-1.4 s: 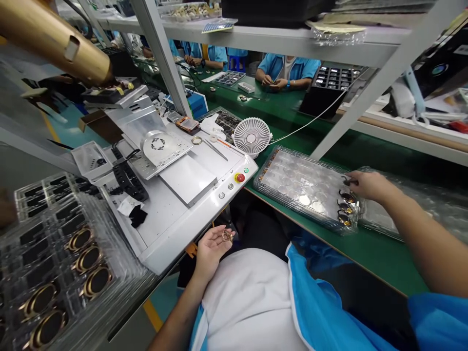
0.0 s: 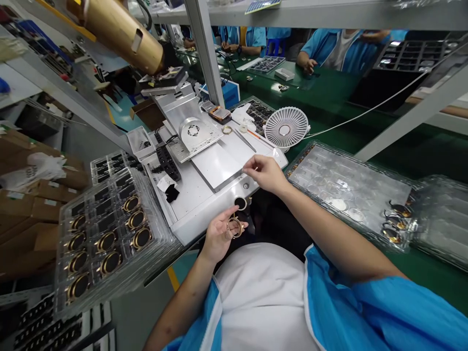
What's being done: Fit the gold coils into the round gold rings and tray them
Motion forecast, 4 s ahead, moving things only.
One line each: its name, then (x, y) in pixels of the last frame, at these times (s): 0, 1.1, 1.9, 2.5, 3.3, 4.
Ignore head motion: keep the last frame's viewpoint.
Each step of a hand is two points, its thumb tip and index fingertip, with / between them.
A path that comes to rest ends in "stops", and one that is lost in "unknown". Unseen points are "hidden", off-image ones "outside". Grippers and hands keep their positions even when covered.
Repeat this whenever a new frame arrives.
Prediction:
gold ring case: (235, 227) (250, 237) (238, 226) (243, 229) (242, 229) (229, 219)
black disc with gold coil: (241, 203) (249, 207) (251, 221) (244, 229) (242, 229) (229, 219)
left hand: (232, 235)/(238, 208) (258, 252)/(250, 221) (242, 240)/(234, 216) (252, 246)/(237, 219) (250, 245)/(235, 220) (233, 229)/(225, 211)
right hand: (242, 172)/(245, 174) (242, 209)/(246, 206) (246, 222)/(253, 221) (243, 232)/(251, 221) (235, 233)/(248, 224) (230, 200)/(242, 198)

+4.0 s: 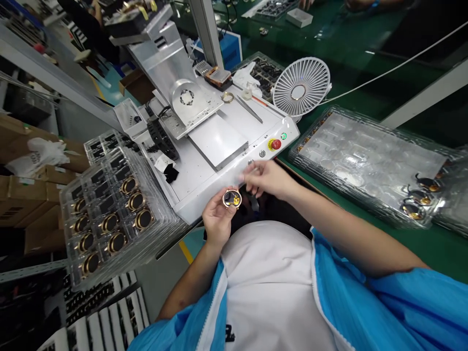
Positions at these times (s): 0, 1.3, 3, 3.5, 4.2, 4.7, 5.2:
gold ring case: hidden hidden (146, 31) (146, 31) (146, 31) outside (282, 142)
gold ring case: (81, 223) (81, 223) (81, 223) (87, 242) (68, 232) (46, 125) (133, 6)
left hand: (236, 209)/(227, 191) (249, 211)/(227, 184) (203, 216)/(197, 201) (94, 229)/(90, 223) (86, 234)/(90, 237) (68, 127)/(72, 148) (151, 12)/(147, 64)
right hand: (232, 179)/(245, 176) (234, 207)/(249, 207) unknown

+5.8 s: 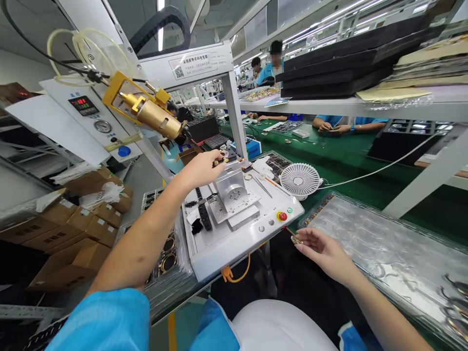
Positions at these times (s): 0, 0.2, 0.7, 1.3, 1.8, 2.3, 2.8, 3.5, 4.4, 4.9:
gold ring case: (297, 239) (292, 230) (288, 233) (278, 262) (264, 268) (266, 270) (276, 287) (256, 289) (244, 281) (268, 287)
black disc with gold coil: hidden hidden hidden (458, 275) (454, 268) (459, 278) (273, 241) (260, 252) (234, 240) (255, 238)
left hand: (226, 166)/(223, 162) (232, 178)/(223, 158) (239, 285)/(241, 265) (275, 265)/(277, 249) (264, 269)/(262, 256) (267, 274)/(265, 260) (279, 309)/(276, 255) (252, 297)/(263, 264) (250, 299)/(239, 250) (278, 315)/(264, 255)
right hand: (296, 242)/(295, 235) (289, 232)/(291, 212) (285, 235)/(288, 212) (273, 281)/(277, 245) (429, 262)/(435, 266) (463, 285)/outside (277, 253)/(275, 239) (270, 262)/(260, 255) (257, 220)/(266, 222) (262, 244)/(262, 249)

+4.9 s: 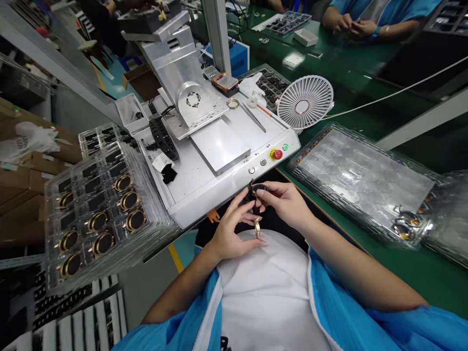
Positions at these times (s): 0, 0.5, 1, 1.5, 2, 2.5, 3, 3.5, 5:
gold ring case: (257, 229) (253, 226) (241, 215) (244, 219) (245, 219) (244, 217) (227, 206) (233, 211) hidden
black disc with gold coil: (258, 191) (260, 199) (253, 220) (253, 220) (257, 218) (253, 216) (234, 209) (232, 219) hidden
left hand: (266, 249)/(255, 201) (261, 241)/(259, 206) (245, 230)/(238, 203) (249, 235)/(237, 207) (249, 234)/(236, 207) (249, 232)/(235, 208) (228, 214)/(223, 197) (244, 220)/(218, 190) (243, 219)/(243, 202)
right hand: (254, 190)/(252, 194) (253, 202)/(258, 198) (245, 218)/(256, 214) (242, 222)/(253, 210) (241, 219)/(252, 208) (236, 220)/(253, 217) (230, 175)/(246, 177) (237, 166)/(252, 173) unknown

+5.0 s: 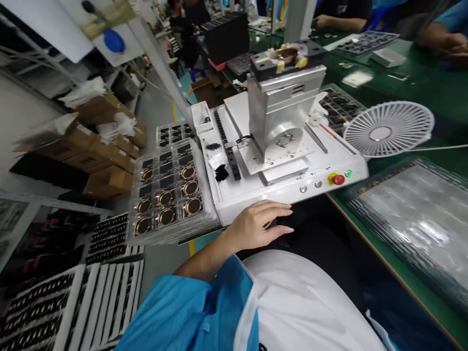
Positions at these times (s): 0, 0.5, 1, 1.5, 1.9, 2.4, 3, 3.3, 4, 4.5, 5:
gold ring case: (287, 53) (287, 53) (287, 53) (275, 56) (332, 26) (374, 192) (335, 194) (333, 195) (315, 223) (302, 230) (311, 247)
black disc with gold coil: outside outside outside outside outside outside outside outside outside outside (399, 231)
gold ring case: (146, 175) (144, 179) (151, 164) (175, 139) (281, 37) (292, 51) (291, 47) (291, 47) hidden hidden hidden
left hand: (293, 234)/(297, 217) (149, 183)/(149, 173) (158, 165)/(153, 151) (185, 145)/(170, 105) (279, 46)/(285, 6) (298, 53)/(285, 64) (283, 150)/(285, 104) (278, 235)/(287, 218) (308, 227)/(305, 210) (305, 234)/(300, 217) (314, 260)/(311, 234)

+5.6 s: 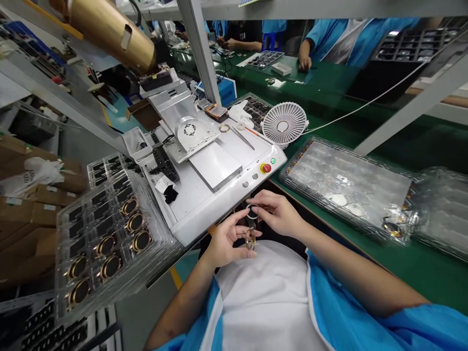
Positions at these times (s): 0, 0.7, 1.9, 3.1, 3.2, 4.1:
gold ring case: (251, 239) (236, 236) (257, 241) (244, 228) (240, 225) (242, 229)
black disc with gold coil: (252, 212) (236, 212) (251, 203) (252, 210) (252, 211) (246, 226)
left hand: (255, 258)/(249, 211) (232, 247)/(233, 211) (267, 257)/(254, 216) (252, 242)/(242, 213) (247, 237)/(238, 215) (249, 243)/(235, 218)
right hand: (251, 209)/(247, 207) (244, 209)/(244, 216) (251, 204)/(249, 200) (250, 211)/(253, 209) (250, 214)/(256, 210) (238, 230)/(246, 219)

